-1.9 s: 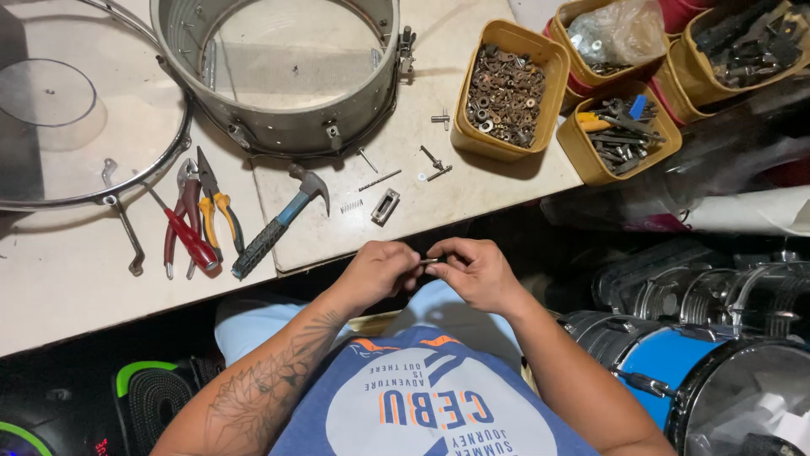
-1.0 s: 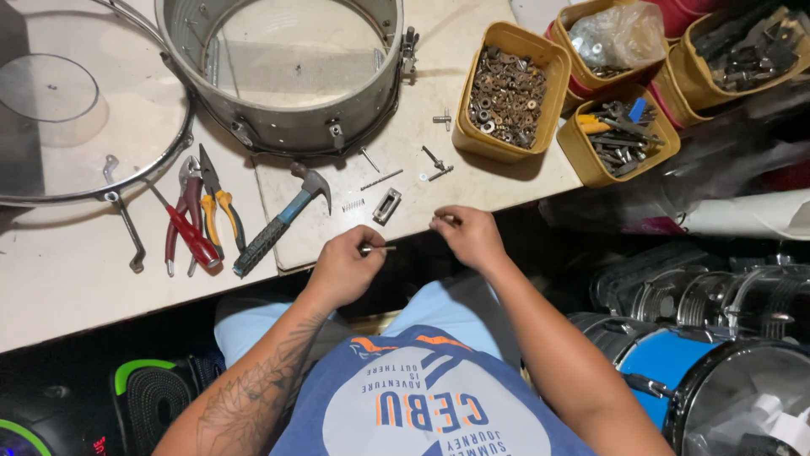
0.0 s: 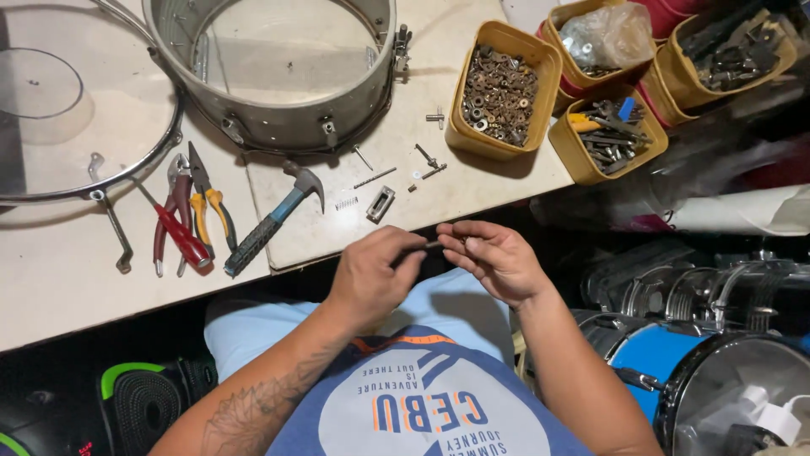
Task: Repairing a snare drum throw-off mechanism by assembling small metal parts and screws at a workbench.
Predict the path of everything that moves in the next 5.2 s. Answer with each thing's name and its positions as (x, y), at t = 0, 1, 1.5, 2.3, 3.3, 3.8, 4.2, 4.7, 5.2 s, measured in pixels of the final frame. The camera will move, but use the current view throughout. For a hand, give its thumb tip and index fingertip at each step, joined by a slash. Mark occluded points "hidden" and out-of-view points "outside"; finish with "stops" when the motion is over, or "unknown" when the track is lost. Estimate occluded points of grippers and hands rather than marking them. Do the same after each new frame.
long metal screw: (428, 246) (431, 255) (427, 256) (402, 257) (403, 259) (410, 255) stops
left hand: (419, 252)/(429, 242) (420, 259)/(428, 254) (417, 257)/(428, 251) (385, 263)/(392, 253) (386, 264)/(390, 251) (392, 261)/(394, 246) stops
right hand: (466, 245)/(454, 226) (443, 257)/(434, 231) (444, 242)/(433, 228) (417, 249)/(410, 251) (409, 266)/(409, 257) (412, 266)/(413, 246) (417, 246)/(419, 272) (423, 236)/(418, 263) (429, 238)/(413, 253)

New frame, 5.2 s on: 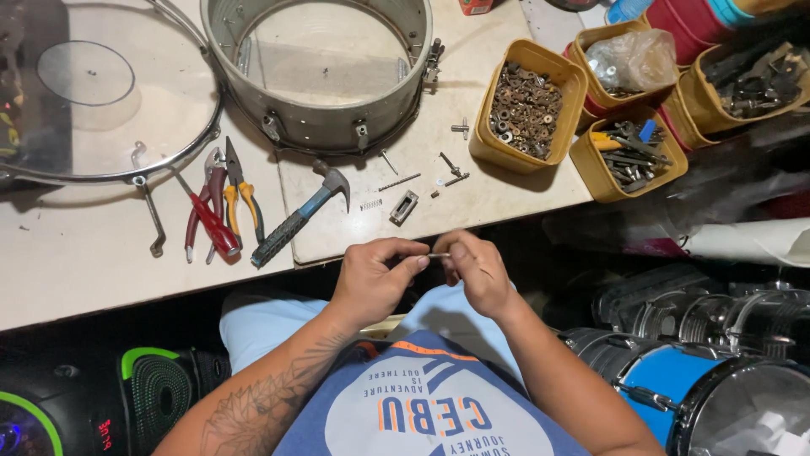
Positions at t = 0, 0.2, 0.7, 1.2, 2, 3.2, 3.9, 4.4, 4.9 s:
long metal screw: (435, 256) (432, 254) (433, 254) (436, 256) (432, 259) (419, 268) (421, 271) (413, 273) (427, 266)
left hand: (421, 259)/(423, 247) (420, 257)/(423, 244) (421, 258)/(423, 245) (422, 259)/(424, 247) (422, 262)/(427, 252) (417, 268)/(416, 264) (414, 265)/(410, 282) (426, 281)/(418, 275) (420, 262)/(415, 271)
right hand: (454, 242)/(435, 256) (445, 245)/(442, 281) (439, 259)/(438, 256) (460, 237)/(449, 285) (442, 251)/(436, 264) (435, 256)/(429, 270) (431, 271)/(431, 264) stops

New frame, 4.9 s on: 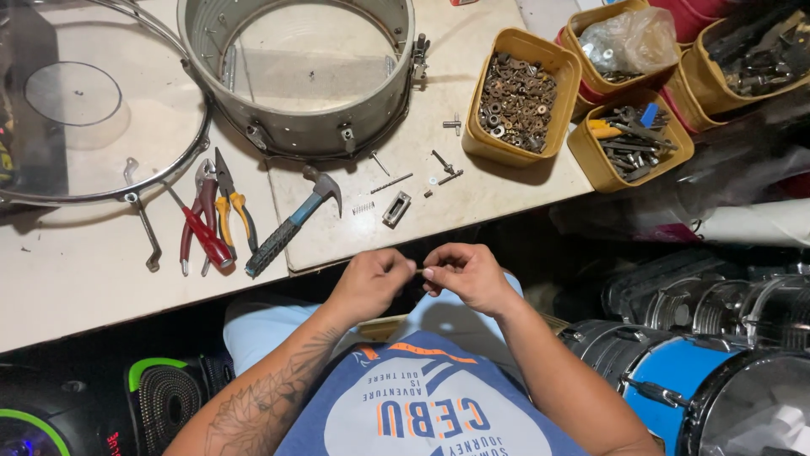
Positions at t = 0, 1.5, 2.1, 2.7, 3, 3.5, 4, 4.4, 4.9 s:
long metal screw: (419, 270) (453, 177) stops
small metal swivel nut: (428, 194) (428, 194) (422, 216) (414, 244) (408, 244) hidden hidden hidden hidden
rectangular slotted metal housing: (396, 209) (406, 204) (376, 229) (388, 247) (399, 254) (412, 257) (431, 276) (492, 251) (524, 208)
thin drill bit: (391, 184) (391, 184) (391, 184) (391, 184) (391, 184) (391, 184) (391, 184) (405, 179) (426, 172)
left hand: (412, 266)/(408, 275) (404, 230)/(398, 201) (380, 242)/(372, 216) (385, 255)/(386, 238) (398, 261)/(402, 242) (405, 264)/(402, 229) (417, 270)/(428, 238) (413, 182)/(413, 178) (431, 176)/(430, 167)
right hand: (426, 274)/(425, 266) (473, 208)/(473, 217) (429, 199)/(430, 193) (419, 249)/(417, 248) (411, 248)/(413, 252) (427, 246)/(422, 259) (443, 270)/(435, 286) (503, 265)/(474, 247) (535, 214)/(505, 209)

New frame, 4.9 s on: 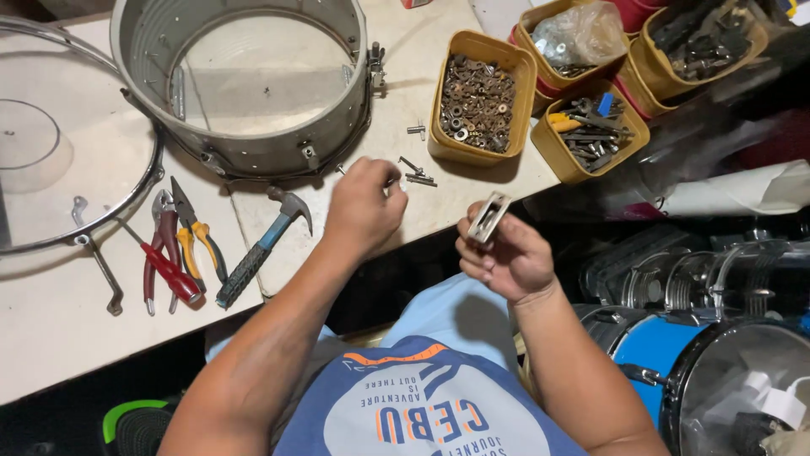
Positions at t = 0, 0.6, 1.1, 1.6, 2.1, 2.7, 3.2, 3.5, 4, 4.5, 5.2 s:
rectangular slotted metal housing: (489, 218) (500, 223) (494, 260) (488, 266) (488, 272) (475, 267) (467, 267) (460, 269) (450, 271) (453, 270) (463, 291)
thin drill bit: (391, 184) (441, 255) (444, 281) (451, 282) (441, 278) (431, 275) (424, 274) (415, 274) (423, 289) (413, 280) (401, 280)
left hand: (397, 187)/(395, 178) (422, 264)/(417, 264) (435, 284)/(439, 269) (438, 287)/(449, 277) (421, 278)/(434, 271) (417, 276)/(429, 270) (409, 276)/(418, 271) (397, 279)/(407, 272) (403, 298)/(408, 289) (391, 294)/(400, 284) (435, 313)/(434, 287)
right hand: (502, 221)/(472, 216) (510, 237)/(480, 216) (496, 278)/(479, 243) (482, 286)/(472, 254) (483, 284)/(479, 253) (474, 280)/(462, 249) (467, 282)/(456, 253) (464, 285)/(451, 257) (454, 280)/(437, 252) (461, 281)/(444, 254) (457, 309)/(451, 278)

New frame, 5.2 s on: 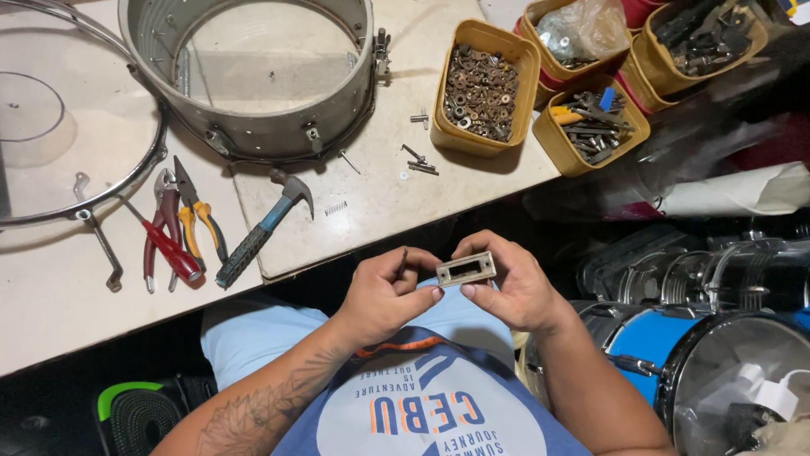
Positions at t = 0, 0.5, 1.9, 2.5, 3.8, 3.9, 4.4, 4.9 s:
rectangular slotted metal housing: (466, 269) (458, 270) (453, 229) (444, 229) (438, 246) (435, 242) (424, 232) (435, 242)
thin drill bit: (405, 260) (409, 276) (418, 260) hidden hidden hidden (373, 221) hidden
left hand: (438, 294)/(437, 268) (436, 286)/(436, 277) (448, 260)/(438, 250) (428, 254)/(421, 246) (423, 234)/(422, 228) (419, 231)/(418, 228) (408, 228)/(406, 227) (397, 248)/(405, 235)
right hand: (460, 286)/(454, 257) (453, 288)/(448, 259) (451, 238)/(436, 226) (443, 239)/(436, 223) (455, 242)/(433, 233) (455, 237)/(436, 228) (444, 247)/(444, 226) (458, 241)/(457, 232)

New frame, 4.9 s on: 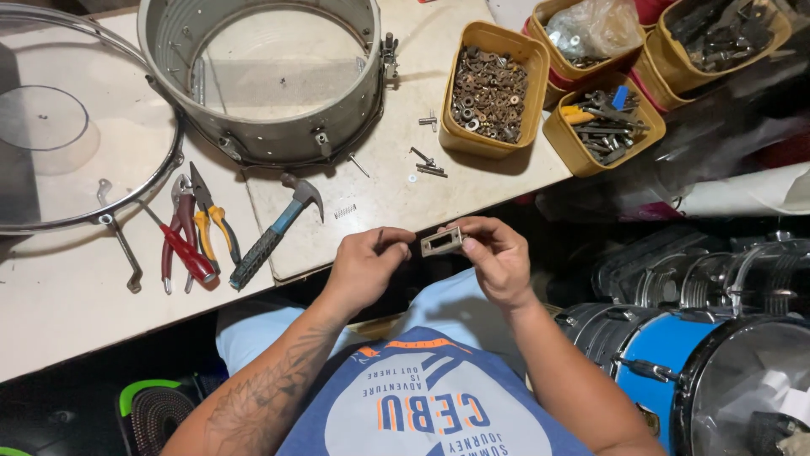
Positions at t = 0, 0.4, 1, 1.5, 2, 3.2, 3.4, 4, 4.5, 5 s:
rectangular slotted metal housing: (442, 242) (441, 248) (442, 248) (443, 253) (455, 256) (441, 262) (442, 256) (468, 245) (468, 265) (464, 256)
thin drill bit: hidden hidden hidden hidden (410, 264) (409, 256) (393, 247) (359, 214) hidden hidden
left hand: (404, 247)/(412, 235) (427, 256)/(438, 248) (435, 255)/(433, 250) (430, 269)/(430, 259) (393, 265)/(403, 257) (399, 262)/(404, 253) (381, 255)/(390, 247) (348, 226)/(345, 211) (401, 245)/(415, 224) (450, 260)/(457, 242)
right hand: (465, 240)/(464, 231) (453, 248)/(451, 239) (461, 247)/(457, 237) (467, 252)/(462, 242) (484, 252)/(482, 243) (458, 264)/(459, 259) (459, 259)/(461, 254) (494, 239)/(490, 230) (492, 255)/(486, 243) (479, 255)/(475, 245)

